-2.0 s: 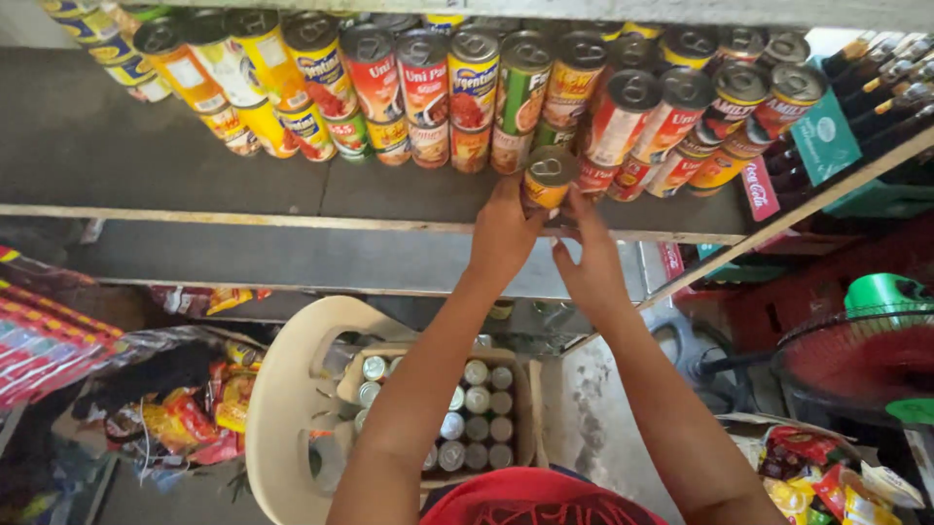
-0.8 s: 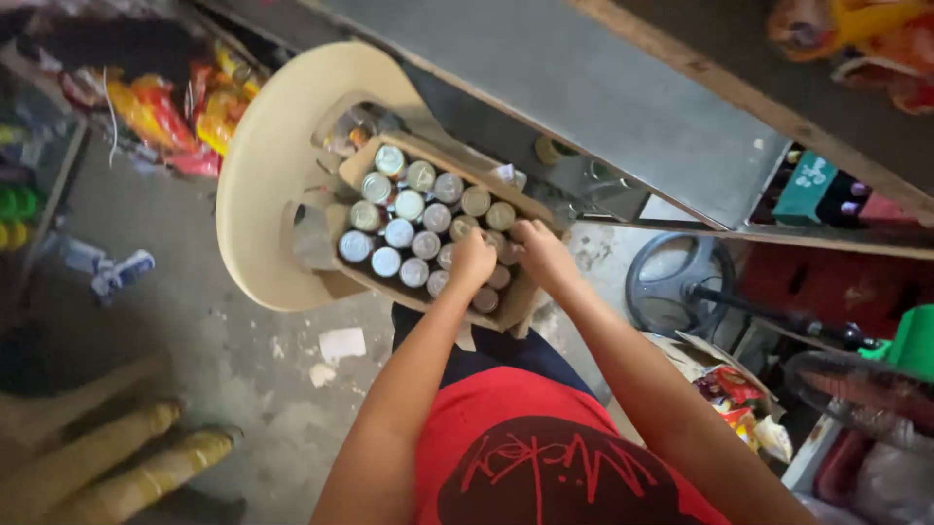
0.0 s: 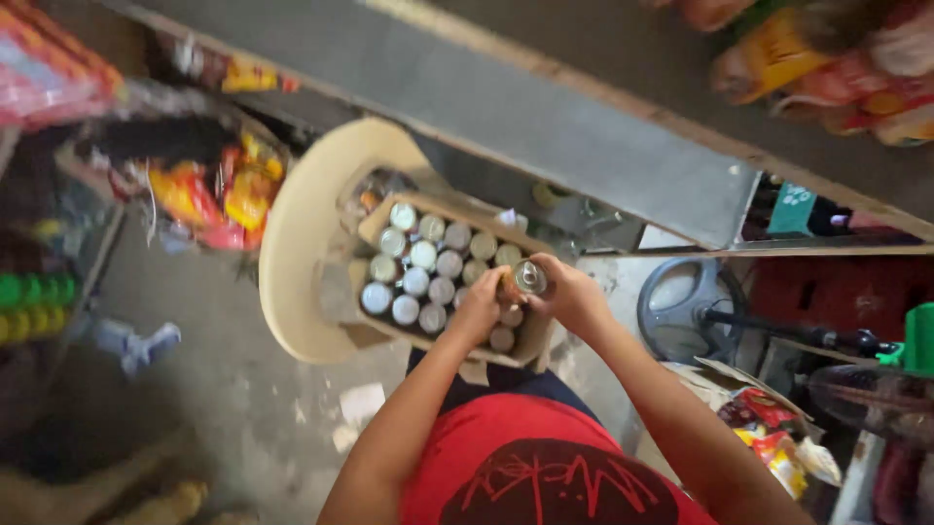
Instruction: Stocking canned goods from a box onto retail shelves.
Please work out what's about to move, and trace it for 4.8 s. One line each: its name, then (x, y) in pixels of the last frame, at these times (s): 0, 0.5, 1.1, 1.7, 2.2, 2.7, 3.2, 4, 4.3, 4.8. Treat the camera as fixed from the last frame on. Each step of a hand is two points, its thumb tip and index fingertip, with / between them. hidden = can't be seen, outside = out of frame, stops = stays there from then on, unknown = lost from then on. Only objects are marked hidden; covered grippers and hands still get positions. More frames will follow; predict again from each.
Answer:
golden 555 can: (522, 281) (806, 126) outside outside outside stops
yellow and black can: hidden hidden hidden hidden hidden hidden (517, 278) (860, 14) outside outside
left hand: (508, 297)/(508, 267) (725, 176)/(723, 104) (919, 24)/outside (873, 40)/outside (619, 192)/(642, 169) (510, 291)/(497, 277) (513, 301)/(506, 269) (755, 81)/outside (744, 51)/outside (736, 49)/outside
right hand: (528, 296)/(535, 259) (753, 177)/(854, 115) (829, 149)/outside (794, 158)/(892, 63) (642, 239)/(643, 207) (526, 287)/(516, 258) (534, 284)/(527, 260) (720, 158)/(853, 63) (712, 124)/(818, 31) (705, 136)/(782, 57)

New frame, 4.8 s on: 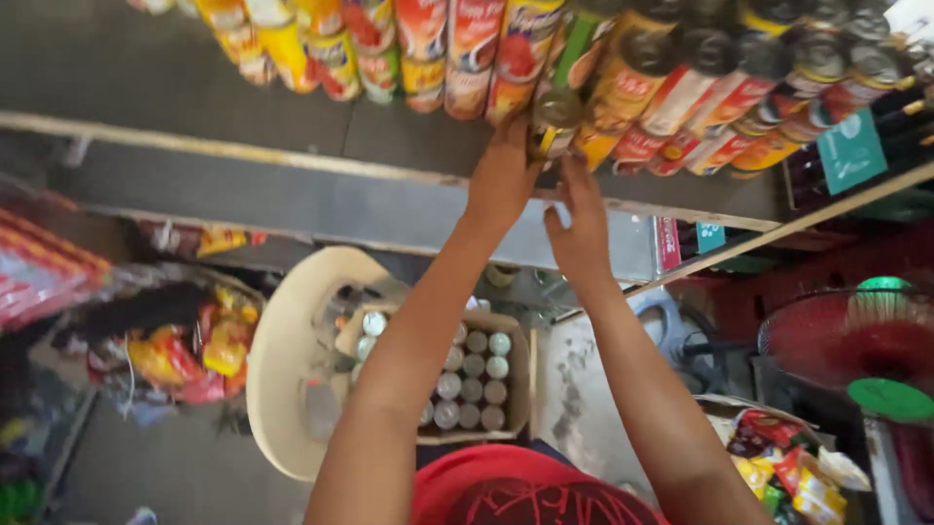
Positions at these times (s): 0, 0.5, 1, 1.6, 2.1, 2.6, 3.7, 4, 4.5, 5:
dark Young's Town can: hidden hidden (431, 432) (432, 424) (508, 271) (580, 85) (569, 71) stops
red-brown sardine can: hidden hidden hidden hidden hidden hidden hidden hidden (450, 413) (444, 382)
left hand: (539, 160)/(523, 117) (408, 374)/(403, 364) (439, 444)/(421, 432) (429, 443)/(425, 404) (506, 310)/(490, 260) (577, 141)/(547, 75) (456, 244)/(446, 211) (405, 369)/(406, 358) (452, 422)/(428, 411) (433, 396)/(419, 361)
right hand: (545, 215)/(561, 160) (489, 355)/(476, 342) (441, 445)/(425, 410) (437, 439)/(429, 403) (515, 295)/(532, 246) (568, 220)/(593, 147) (535, 275)/(526, 236) (468, 365)/(456, 346) (456, 417)/(435, 391) (441, 398)/(437, 361)

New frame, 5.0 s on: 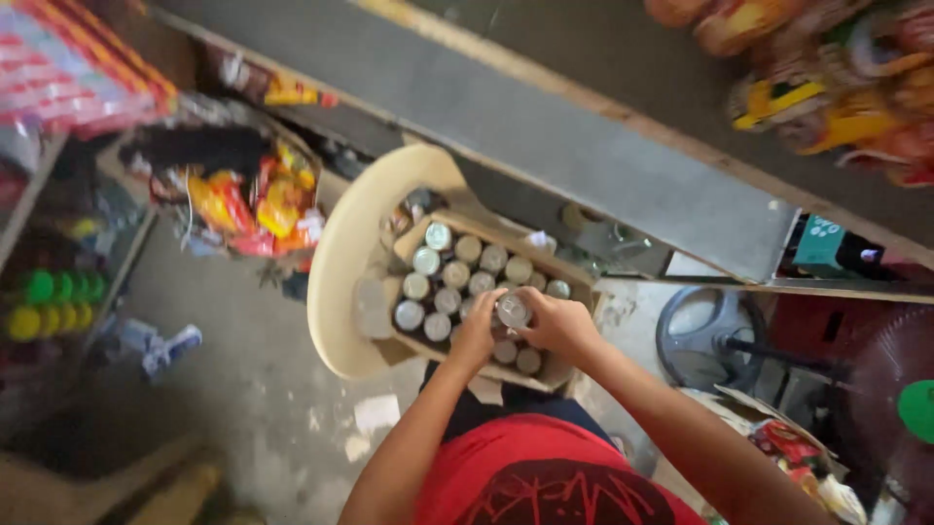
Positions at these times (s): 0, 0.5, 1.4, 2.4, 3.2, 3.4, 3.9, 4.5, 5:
red-brown sardine can: (511, 312) (729, 83) (795, 37) hidden (769, 14) stops
blue can: hidden hidden hidden (507, 296) (555, 263) (626, 219) outside outside outside
left hand: (504, 325)/(503, 287) (700, 128)/(687, 67) (748, 89)/(753, 3) (504, 327)/(495, 308) (543, 296)/(539, 246) (598, 262)/(590, 195) outside (803, 14)/outside (603, 158)/(606, 125)
right hand: (515, 333)/(523, 295) (705, 152)/(797, 78) (726, 150)/(804, 80) (522, 321)/(511, 288) (558, 281)/(571, 238) (624, 239)/(639, 186) (730, 141)/(835, 43) (699, 138)/(780, 60) (637, 215)/(640, 185)

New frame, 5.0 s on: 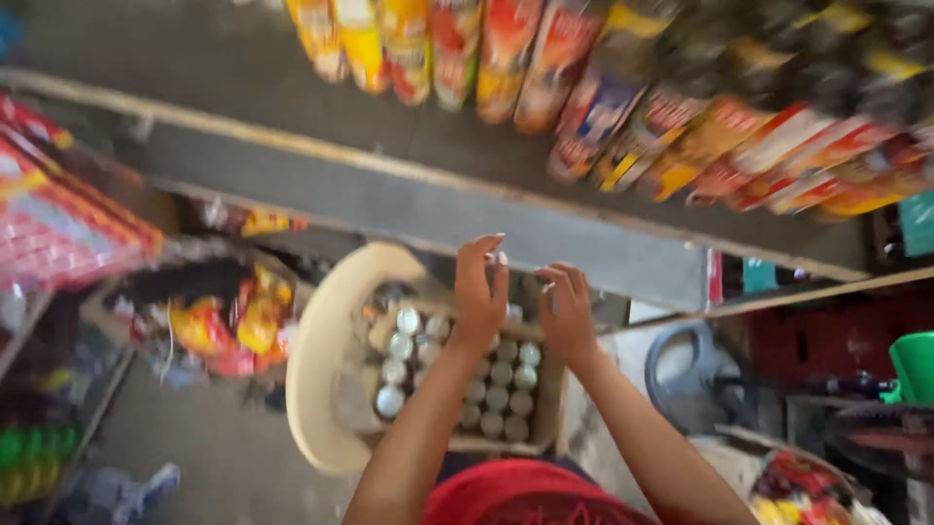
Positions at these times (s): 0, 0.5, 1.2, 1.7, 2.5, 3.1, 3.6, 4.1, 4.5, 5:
orange-red can: hidden hidden (478, 370) (489, 320) (512, 95) (547, 143) (546, 150) (545, 159) (544, 167) (544, 167)
green Young's Town can: hidden hidden hidden hidden hidden hidden hidden (435, 438) (462, 408) (538, 235)
left hand: (502, 258)/(497, 234) (480, 375)/(475, 357) (470, 386)/(474, 364) (485, 340)/(478, 300) (520, 128)/(502, 103) (551, 184)/(534, 130) (431, 403)/(439, 390) (427, 446)/(430, 432) (445, 428)/(455, 394) (522, 269)/(523, 221)
right hand: (550, 295)/(543, 271) (503, 361)/(492, 335) (502, 362)/(495, 347) (499, 341)/(496, 295) (520, 208)/(537, 133) (547, 298)/(564, 260) (484, 415)/(485, 403) (428, 451)/(452, 434) (457, 421)/(482, 401) (547, 277)/(573, 232)

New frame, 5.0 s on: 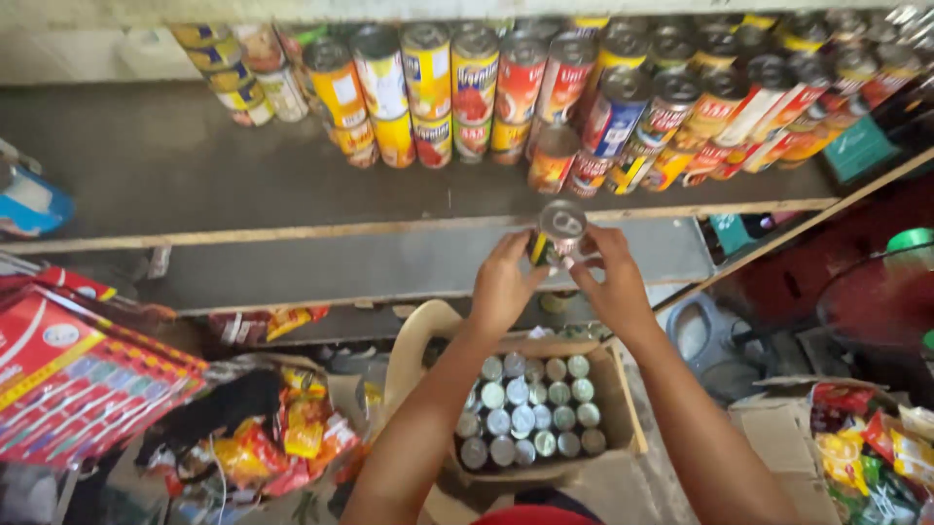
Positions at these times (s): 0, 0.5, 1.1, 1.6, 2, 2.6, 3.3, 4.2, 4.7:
green Young's Town can: (556, 236) (564, 108) (570, 110) hidden hidden hidden (581, 133) stops
red and yellow Young's Town can: hidden hidden hidden hidden (521, 436) (522, 410) (506, 211) (510, 186) hidden
left hand: (548, 272)/(535, 231) (555, 152)/(535, 128) (555, 161)/(530, 120) (506, 308)/(497, 288) (517, 463)/(516, 454) (521, 448)/(505, 416) (518, 222)/(489, 204) (515, 205)/(480, 166) (503, 390)/(501, 374)
right hand: (571, 272)/(579, 226) (561, 220)/(567, 152) (561, 227)/(571, 159) (584, 324)/(579, 304) (539, 456)/(521, 430) (538, 428)/(524, 401) (524, 260)/(532, 201) (564, 295)/(560, 273) (534, 400)/(527, 385)

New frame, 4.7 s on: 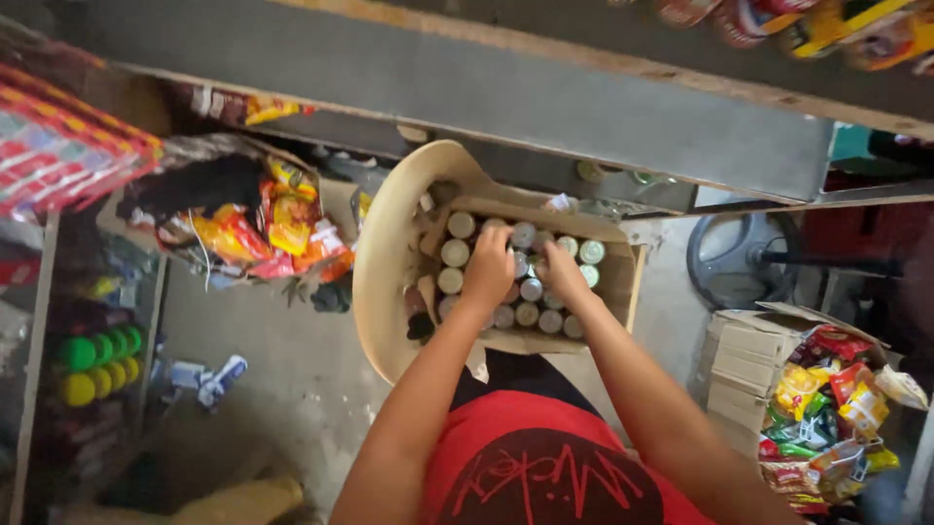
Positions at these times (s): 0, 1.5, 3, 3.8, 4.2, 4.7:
red Young's Town can: hidden (600, 106) outside stops
dark red sardine can: hidden hidden hidden (473, 329) (485, 324) (534, 185)
left hand: (509, 247)/(512, 228) (568, 157)/(565, 86) (588, 73)/(582, 5) (466, 326)/(463, 325) (475, 325)/(474, 315) (514, 214)/(508, 154)
right hand: (538, 260)/(536, 242) (615, 150)/(663, 79) (658, 161)/(682, 114) (465, 351)/(481, 321) (476, 334)/(498, 315) (531, 191)/(559, 150)

